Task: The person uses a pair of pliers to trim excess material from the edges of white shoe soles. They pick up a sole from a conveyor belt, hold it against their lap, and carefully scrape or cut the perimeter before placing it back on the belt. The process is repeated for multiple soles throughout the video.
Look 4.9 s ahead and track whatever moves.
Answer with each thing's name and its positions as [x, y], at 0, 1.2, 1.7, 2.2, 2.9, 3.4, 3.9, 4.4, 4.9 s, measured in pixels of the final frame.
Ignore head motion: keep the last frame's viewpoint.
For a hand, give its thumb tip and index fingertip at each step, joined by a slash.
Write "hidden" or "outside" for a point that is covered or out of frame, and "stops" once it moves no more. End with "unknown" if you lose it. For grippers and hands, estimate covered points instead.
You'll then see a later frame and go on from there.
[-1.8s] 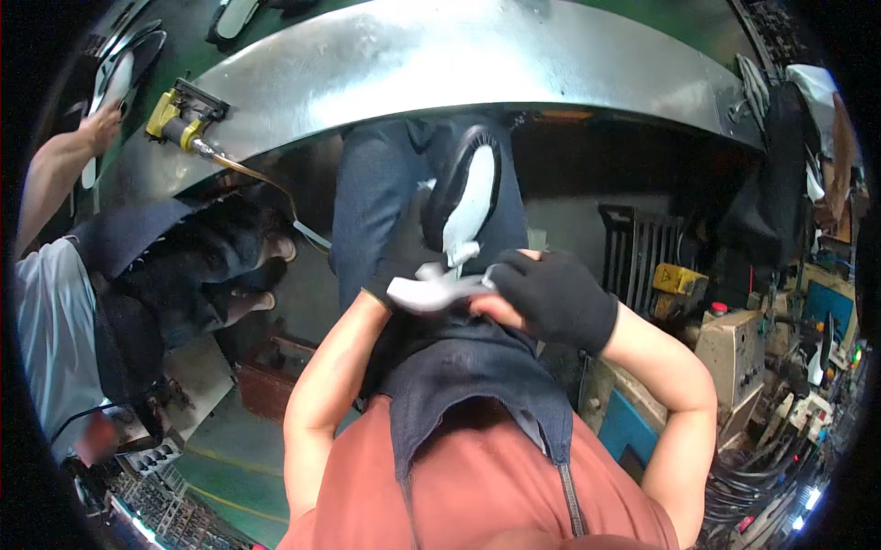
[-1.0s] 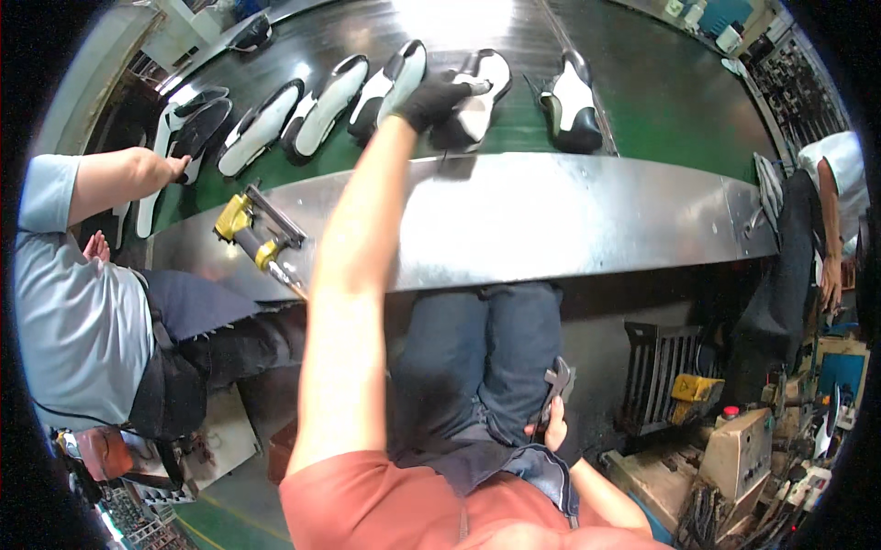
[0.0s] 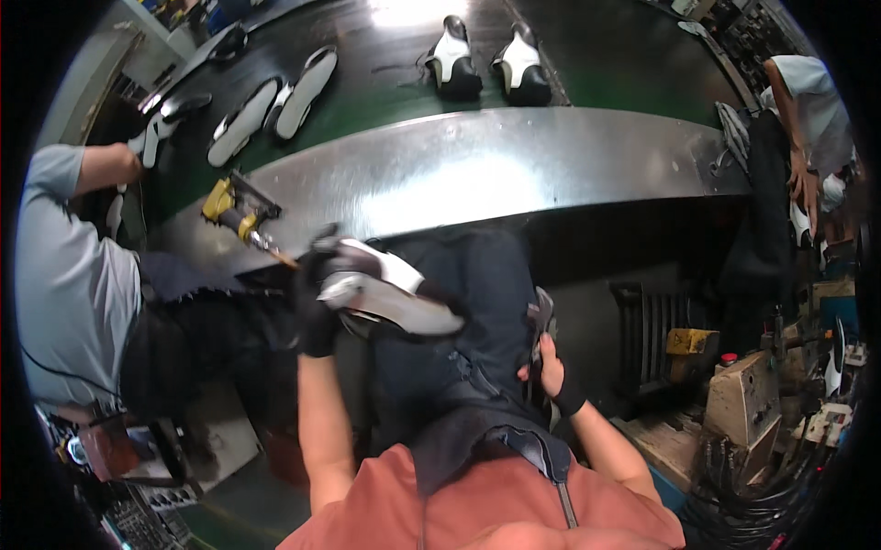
metal lasting pliers: [540, 326] [466, 309] [457, 323] [470, 313] [486, 300] [495, 340] [483, 340] [511, 334] [570, 342]
black and white shoe: [390, 291] [444, 306] [441, 313] [447, 376] [464, 322] [474, 321] [475, 317] [482, 307] [412, 337]
left hand: [348, 271]/[345, 246] [439, 270]/[454, 260] [415, 263]/[442, 258] [407, 342]/[424, 312] [455, 316]/[434, 294] [467, 323]/[453, 289] [483, 323]/[443, 287] [478, 355]/[456, 339] [417, 326]/[382, 278]
right hand: [546, 336]/[521, 360] [472, 333]/[473, 343] [469, 336]/[452, 359] [480, 422]/[476, 404] [497, 303]/[489, 329] [504, 347]/[514, 355] [513, 355]/[524, 348] [521, 352]/[530, 367] [571, 354]/[562, 372]

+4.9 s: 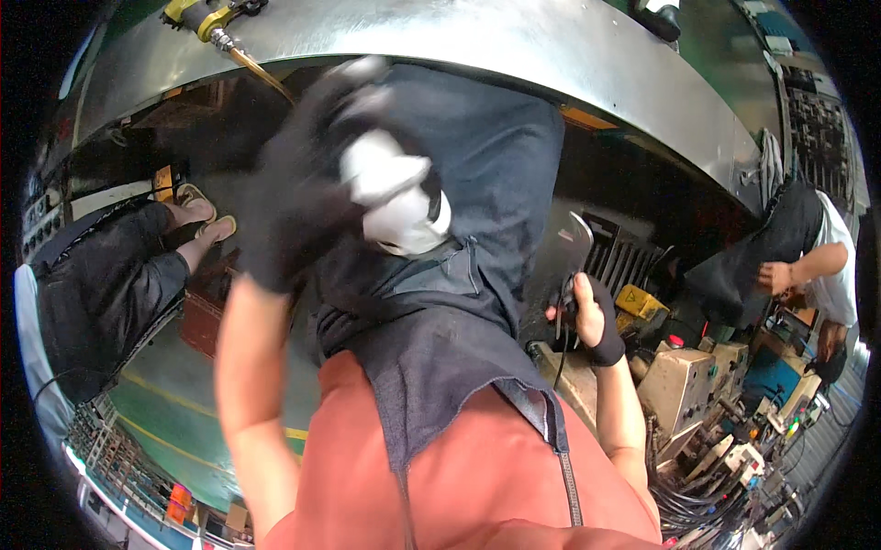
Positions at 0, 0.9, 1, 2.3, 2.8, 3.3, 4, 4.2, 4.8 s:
metal lasting pliers: [573, 261] [434, 241] [432, 233] [512, 186] [523, 214] [527, 212] [485, 198] [494, 196] [491, 177]
black and white shoe: [396, 192] [446, 148] [447, 149] [461, 159] outside outside stops
black and white shoe: outside outside outside outside outside outside [548, 183] [580, 203] [575, 170]
left hand: [421, 177]/[389, 96] [434, 195]/[417, 157] [435, 192]/[421, 157] [475, 200]/[468, 152] outside outside [460, 75]/[483, 102] [479, 100]/[508, 121] [476, 82]/[508, 112]
right hand: [573, 276]/[551, 291] [469, 248]/[481, 232] [478, 237]/[491, 229] [522, 206]/[523, 215] [536, 225]/[502, 244] [537, 225]/[503, 242] [509, 226]/[462, 230] [524, 215]/[469, 236] [524, 191]/[475, 222]

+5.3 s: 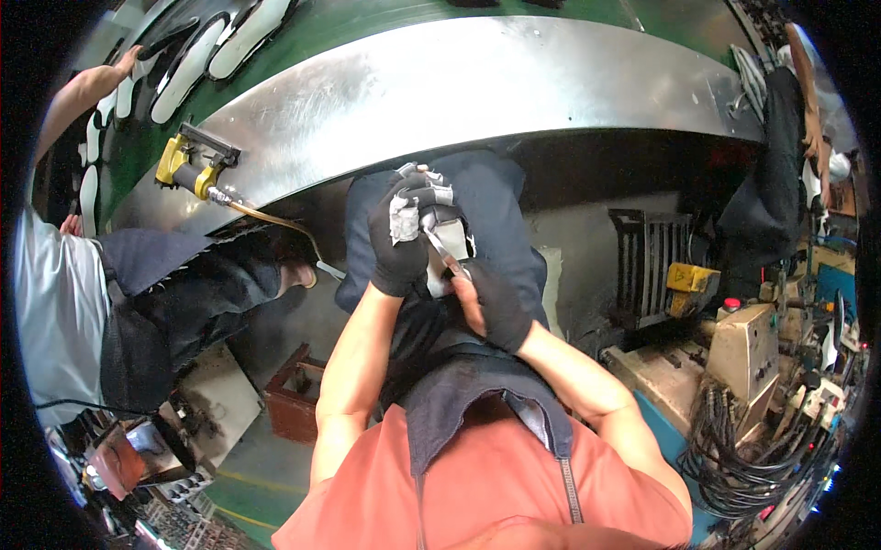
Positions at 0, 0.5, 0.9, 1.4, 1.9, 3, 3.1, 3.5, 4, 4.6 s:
metal lasting pliers: [445, 252] [456, 247] [457, 261] [461, 279] hidden [485, 232] [488, 236] [498, 273] [493, 283] [510, 278]
black and white shoe: [443, 241] [446, 245] [436, 246] [425, 259] [464, 306] [462, 273] [464, 281] [472, 266] stops
left hand: [426, 199]/[447, 193] [418, 200]/[449, 195] [393, 204]/[441, 198] [416, 248]/[443, 234] [420, 270]/[421, 241] [444, 275]/[432, 255] [449, 288]/[433, 264] [467, 298]/[452, 262] [464, 270]/[437, 237] [464, 324]/[446, 299]
right hand: [461, 278]/[452, 274] [468, 271]/[465, 295] [463, 280]/[441, 278] [455, 301]/[440, 289] [496, 346]/[493, 327] [494, 221]/[479, 253] [502, 227]/[485, 252] [515, 290]/[526, 298] [513, 300]/[529, 300] [523, 293]/[532, 302]

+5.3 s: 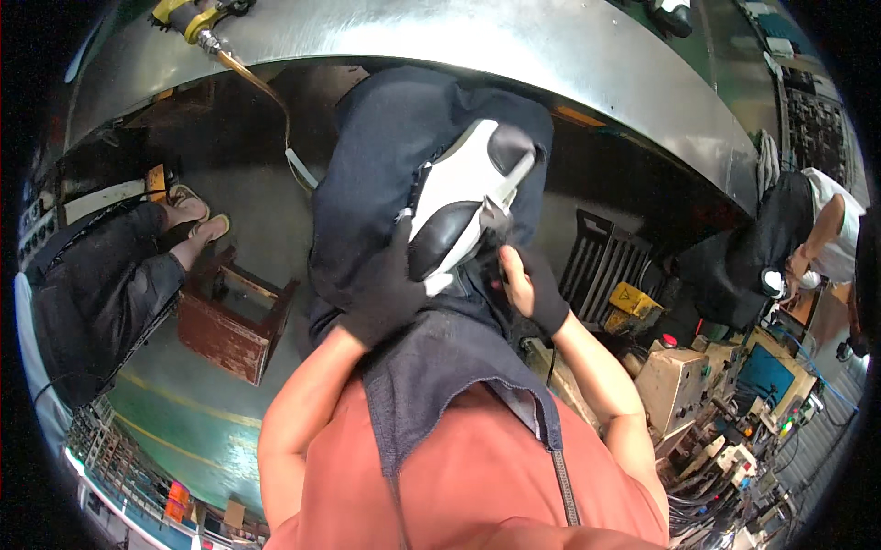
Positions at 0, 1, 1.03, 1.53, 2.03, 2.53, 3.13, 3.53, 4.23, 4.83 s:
metal lasting pliers: [496, 231] [476, 242] [473, 241] [486, 231] [479, 218] [503, 204] [491, 234] [465, 249] [502, 224] [497, 218]
black and white shoe: [465, 199] [459, 171] [458, 170] [446, 175] [475, 175] [464, 184] [456, 177] [462, 184] outside outside
left hand: [441, 279]/[406, 217] [434, 219]/[412, 179] [428, 217]/[409, 181] [412, 185]/[414, 164] [450, 173]/[447, 148] [450, 222]/[445, 165] [438, 231]/[417, 172] [443, 256]/[438, 182] outside outside
right hand: [506, 256]/[505, 276] [489, 251]/[511, 244] [491, 252]/[511, 247] [502, 252]/[514, 256] [503, 239]/[516, 234] [524, 236]/[543, 233] [512, 263]/[520, 261] [481, 281]/[496, 263] [509, 241]/[494, 269] [508, 235]/[493, 260]

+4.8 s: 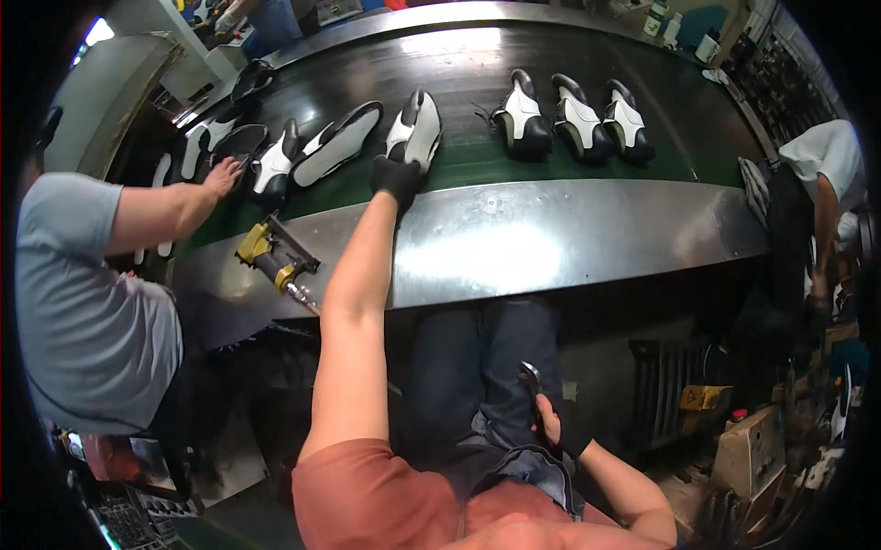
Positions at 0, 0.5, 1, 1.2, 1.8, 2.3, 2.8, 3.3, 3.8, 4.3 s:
metal lasting pliers: [531, 389] [563, 390] [506, 399] [511, 392] [505, 377] [485, 384] [484, 386] [489, 372] [494, 359] [504, 391]
black and white shoe: [413, 135] [446, 390] [483, 394] [484, 395] [485, 388] [473, 390] [479, 385] [484, 443] [477, 391] [491, 377]
left hand: [421, 160]/[396, 159] [440, 360]/[435, 333] [464, 346]/[493, 345] [482, 356]/[498, 347] [481, 342]/[500, 339] [470, 342]/[486, 342] [476, 355]/[494, 350] [462, 422]/[467, 397] [459, 364]/[457, 347] [493, 399]/[467, 371]
right hand: [541, 399]/[536, 420] [565, 407]/[547, 421] [524, 405]/[497, 413] [526, 404]/[506, 407] [519, 393]/[509, 401] [495, 404]/[492, 409] [477, 403]/[470, 400] [505, 491]/[492, 470] [504, 358]/[496, 386] [508, 402]/[520, 405]

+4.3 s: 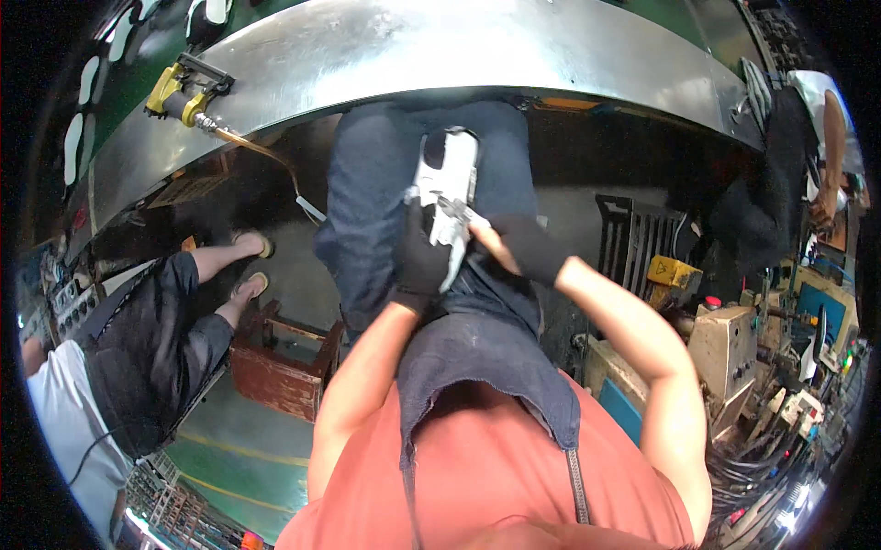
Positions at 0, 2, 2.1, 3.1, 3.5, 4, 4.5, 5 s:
metal lasting pliers: [467, 216] [479, 265] [478, 266] [456, 274] [550, 236] [506, 242] [474, 239] [509, 258]
black and white shoe: [449, 199] [458, 197] [457, 197] [446, 189] [435, 213] [478, 208] [451, 191] [469, 220]
left hand: [453, 228]/[418, 193] [462, 268]/[428, 229] [461, 267]/[428, 228] [451, 241]/[437, 209] [418, 281]/[389, 218] [447, 249]/[428, 213] [437, 221]/[423, 200] [436, 215]/[452, 200]
right hand: [474, 228]/[487, 236] [506, 274]/[528, 262] [508, 276]/[530, 265] [492, 288]/[505, 270] [560, 259]/[569, 267] [520, 263]/[523, 270] [503, 251]/[521, 236] [519, 278]/[534, 275]

